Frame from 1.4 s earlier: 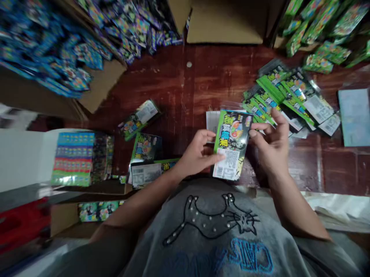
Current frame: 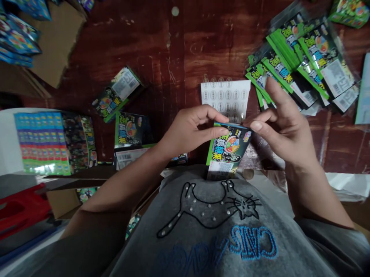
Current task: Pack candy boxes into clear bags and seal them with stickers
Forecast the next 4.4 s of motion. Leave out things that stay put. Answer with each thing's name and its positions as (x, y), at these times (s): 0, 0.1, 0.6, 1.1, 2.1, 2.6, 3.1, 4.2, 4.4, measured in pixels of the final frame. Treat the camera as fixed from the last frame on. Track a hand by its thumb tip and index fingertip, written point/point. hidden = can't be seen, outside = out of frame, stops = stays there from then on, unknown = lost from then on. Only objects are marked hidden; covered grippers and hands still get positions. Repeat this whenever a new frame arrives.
green and black candy pack in clear bag: (228, 150) (229, 150) (224, 150) (204, 101) (176, 46) (178, 44) stops
green and black candy pack in clear bag: (117, 93) (117, 93) (117, 93) (117, 93) (119, 89) (187, 59) (222, 141) (226, 141) (224, 138)
stack of bagged candy packs: (133, 141) (133, 141) (133, 141) (115, 146) (119, 143) stops
left hand: (227, 131)/(226, 124) (227, 130)/(226, 125) (226, 127)/(224, 125) (174, 171)/(174, 141) (132, 83)/(113, 53) (202, 1)/outside (213, 109)/(208, 109) (225, 117)/(224, 116) (221, 114)/(221, 115)
right hand: (251, 129)/(263, 79) (257, 127)/(258, 90) (234, 129)/(233, 114) (213, 68)/(219, 58) (189, 1)/outside (196, 26)/outside (240, 116)/(234, 110) (221, 81)/(216, 76) (219, 86)/(220, 90)

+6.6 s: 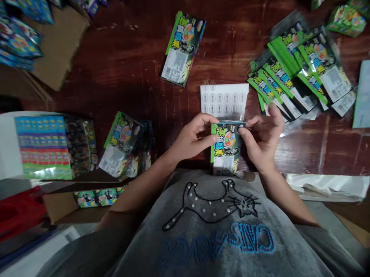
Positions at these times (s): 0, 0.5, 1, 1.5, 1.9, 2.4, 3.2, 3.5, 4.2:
green and black candy pack in clear bag: (226, 148) (227, 148) (229, 151) (228, 152) (230, 155) (233, 157) (227, 162) (164, 115) (120, 56)
stack of bagged candy packs: (125, 146) (125, 146) (125, 146) (125, 146) (125, 146) (125, 146) (125, 146) (125, 146) (135, 150)
left hand: (217, 138)/(216, 126) (216, 136)/(217, 128) (220, 132)/(221, 129) (221, 131)/(220, 116) (229, 132)/(228, 133) (236, 144)/(233, 137) (219, 150)/(225, 145) unknown
right hand: (242, 133)/(275, 100) (242, 132)/(270, 109) (246, 134)/(274, 114) (245, 138)/(273, 102) (247, 135)/(266, 96) (262, 138)/(265, 108) (237, 156)/(227, 143) (152, 105)/(141, 67) (100, 159)/(115, 145)

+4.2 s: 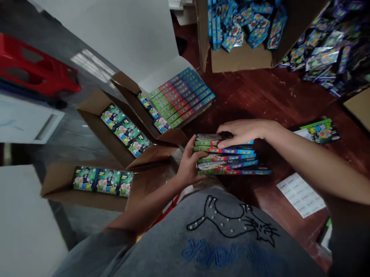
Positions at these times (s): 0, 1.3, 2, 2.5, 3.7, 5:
stack of bagged candy packs: (225, 155) (231, 140) (237, 144) (235, 149) (230, 136) (162, 86)
multicolored candy pack in clear bag: (223, 138) (236, 128) (238, 131) (281, 112) (314, 136) (314, 136)
left hand: (212, 172)/(207, 156) (221, 159)/(208, 120) (221, 157)/(216, 128) (221, 158)/(216, 137) (194, 127)/(171, 90) unknown
right hand: (218, 147)/(217, 138) (237, 156)/(231, 144) (253, 120)/(246, 124) (298, 82)/(295, 92) (239, 142)/(230, 111) (163, 96)/(151, 71)

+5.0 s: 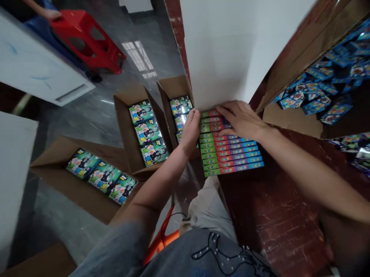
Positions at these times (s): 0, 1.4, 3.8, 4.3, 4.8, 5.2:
green candy display box with white-lined lid: (228, 142) (225, 143) (250, 153) (233, 143) (231, 137) (234, 138)
right hand: (218, 134)/(217, 108) (259, 171)/(244, 159) unknown

